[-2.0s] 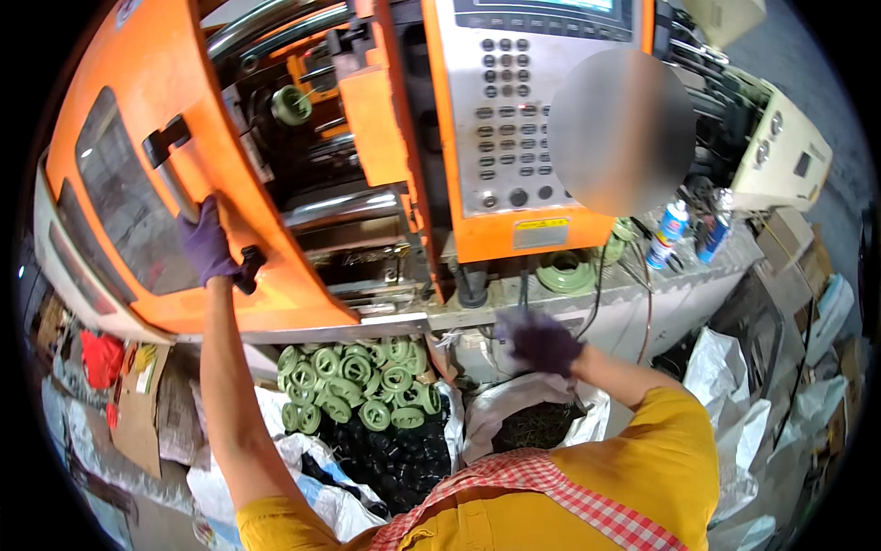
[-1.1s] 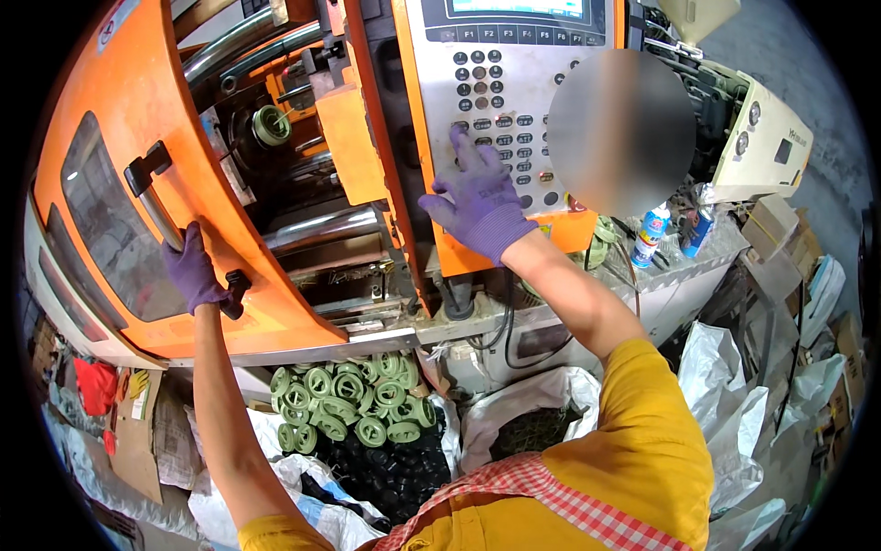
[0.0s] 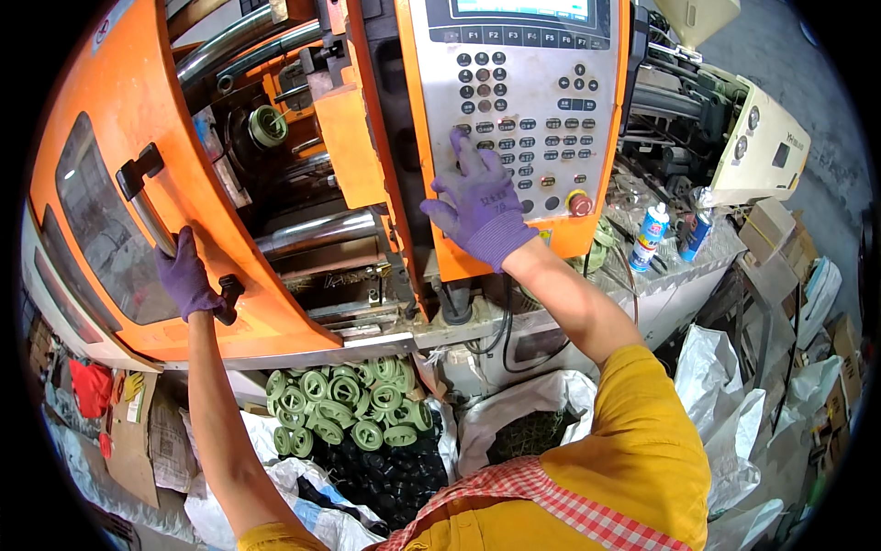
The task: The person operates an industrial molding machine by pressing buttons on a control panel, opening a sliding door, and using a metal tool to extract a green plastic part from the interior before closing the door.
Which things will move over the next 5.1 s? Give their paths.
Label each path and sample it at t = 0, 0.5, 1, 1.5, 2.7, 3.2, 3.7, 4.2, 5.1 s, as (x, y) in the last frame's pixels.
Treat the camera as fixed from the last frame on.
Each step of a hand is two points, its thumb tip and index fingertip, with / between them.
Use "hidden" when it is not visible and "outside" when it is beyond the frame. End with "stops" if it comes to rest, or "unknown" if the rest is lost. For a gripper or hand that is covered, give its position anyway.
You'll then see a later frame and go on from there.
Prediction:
orange sliding machine door: (131, 211) (129, 212) (132, 209) (132, 210) (138, 193) stops
right hand: (429, 208)/(442, 185) (433, 203)/(444, 183) (431, 203)/(444, 183) (434, 202)/(445, 185) (480, 175)/(484, 154) (526, 104)/(535, 70) outside (578, 90)/(589, 73) (554, 108)/(567, 109)

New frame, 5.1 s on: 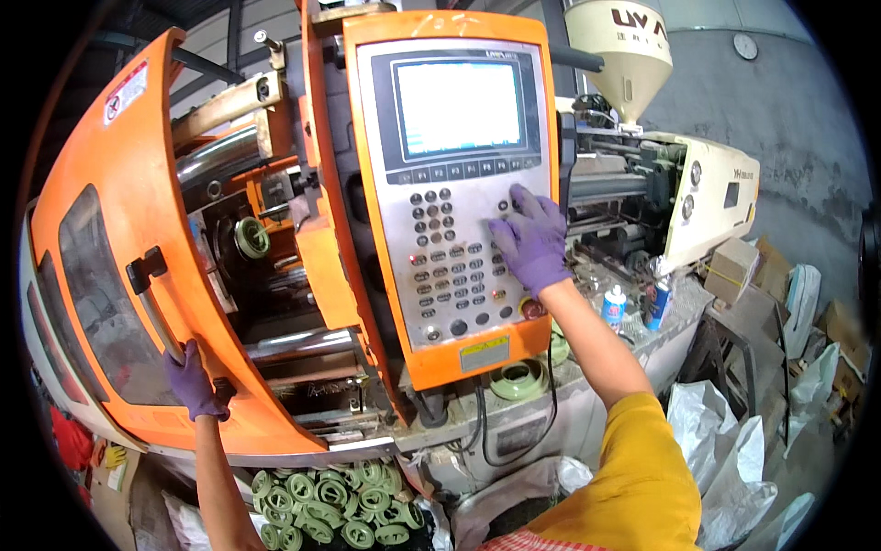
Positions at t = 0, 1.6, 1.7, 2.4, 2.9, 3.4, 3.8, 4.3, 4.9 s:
right hand: (495, 228)/(508, 225) (495, 224)/(507, 224) (496, 224)/(507, 224) (498, 225)/(507, 223) (494, 226)/(505, 223) (498, 225)/(506, 221) (486, 260)/(489, 242) (466, 266)/(463, 244) (460, 277)/(461, 266)

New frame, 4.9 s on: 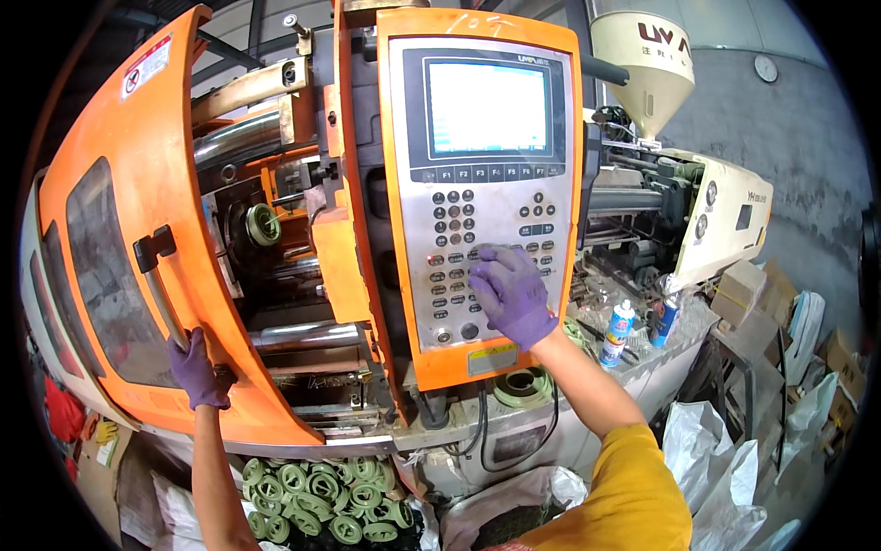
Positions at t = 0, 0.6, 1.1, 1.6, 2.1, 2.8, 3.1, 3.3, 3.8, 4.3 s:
right hand: (478, 280)/(479, 268) (475, 272)/(485, 265) (477, 133)/(501, 140) (471, 241)/(493, 244) (458, 264)/(481, 261) (454, 281)/(474, 277) (462, 282)/(476, 276) (468, 288)/(472, 265) (460, 301)/(467, 288) (458, 306)/(464, 293)

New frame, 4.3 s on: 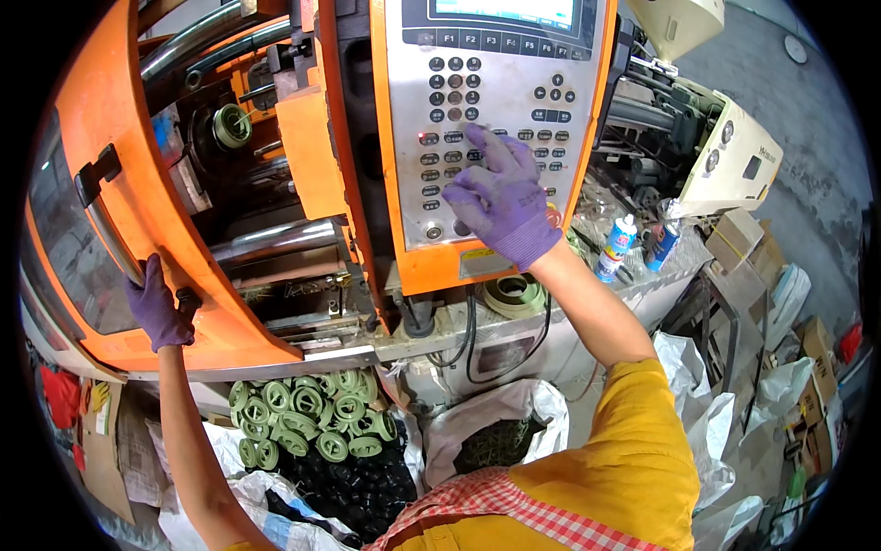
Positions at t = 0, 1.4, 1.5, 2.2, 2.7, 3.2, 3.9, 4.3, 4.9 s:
orange sliding machine door: (96, 216) (95, 221) (95, 222) (95, 222) (95, 218) (97, 214) (103, 199) (98, 213) (97, 216)
right hand: (453, 197)/(461, 182) (434, 175)/(443, 165) (433, 182)/(442, 171) (433, 175)/(440, 163) (438, 173)/(449, 162) (439, 171)/(442, 159) (442, 170)/(447, 159) (440, 174)/(449, 160) (437, 167)/(446, 157)

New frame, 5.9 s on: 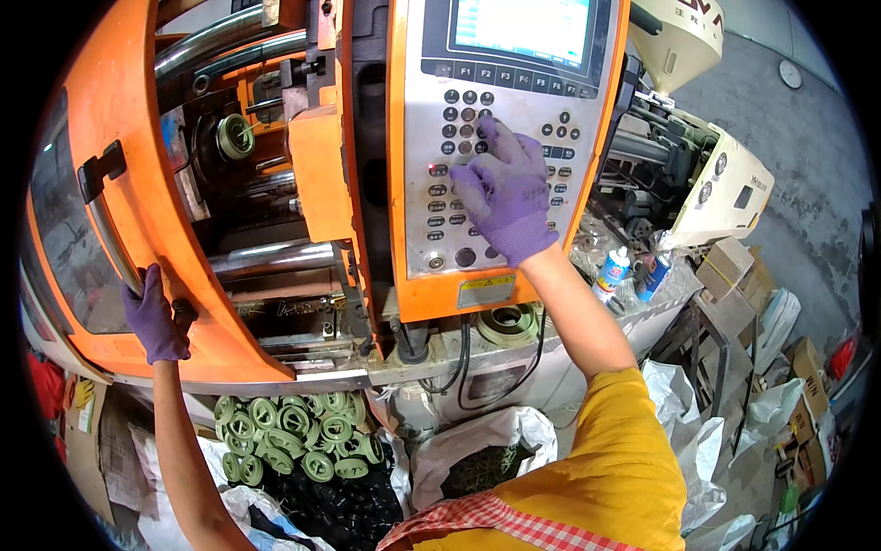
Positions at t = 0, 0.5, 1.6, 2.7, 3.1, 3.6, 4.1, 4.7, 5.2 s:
right hand: (458, 175)/(472, 169) (467, 160)/(481, 160) (460, 217)/(474, 213) (446, 214)/(460, 211) (446, 212)/(462, 206) (454, 209)/(472, 203) (456, 209)/(472, 204) (465, 220)/(479, 215) (486, 246)/(495, 240)

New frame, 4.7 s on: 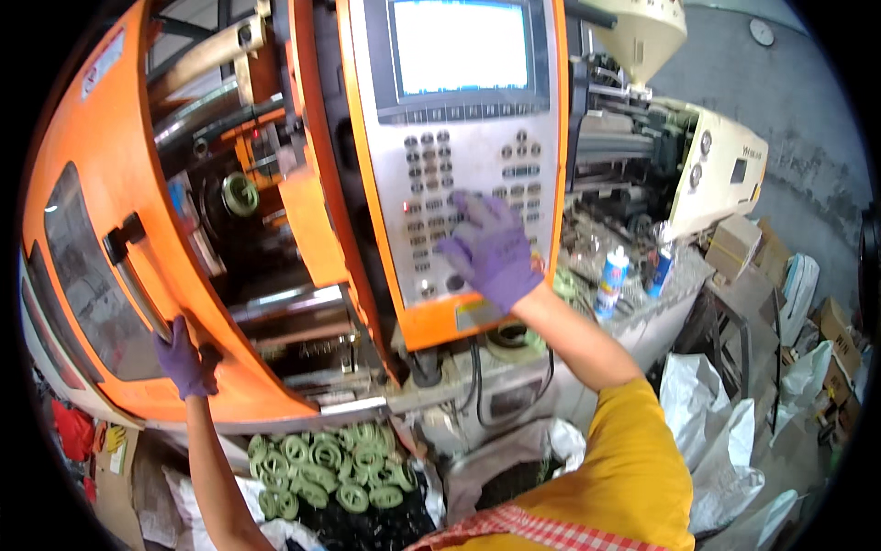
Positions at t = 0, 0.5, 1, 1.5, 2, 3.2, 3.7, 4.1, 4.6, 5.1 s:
orange sliding machine door: (118, 264) (115, 269) (117, 268) (124, 254) (173, 222) (198, 214) (198, 214) (199, 213) (216, 235) (226, 265)
left hand: (178, 321)/(175, 326) (169, 314)/(167, 319) (175, 315)/(173, 319) (190, 313)/(193, 323) (264, 292)/(259, 311) (304, 293)/(295, 308) (306, 296)/(295, 307) (306, 299)/(296, 307) (314, 283)/(302, 292) (309, 280)/(298, 271)
right hand: (449, 248)/(462, 241) (473, 269)/(481, 262) (456, 248)/(467, 240) (537, 208)/(565, 198) (534, 218)/(565, 202) (524, 219)/(567, 202) (525, 220)/(569, 201) (525, 221)/(570, 202) (374, 290)/(377, 242) (295, 278)/(291, 261)

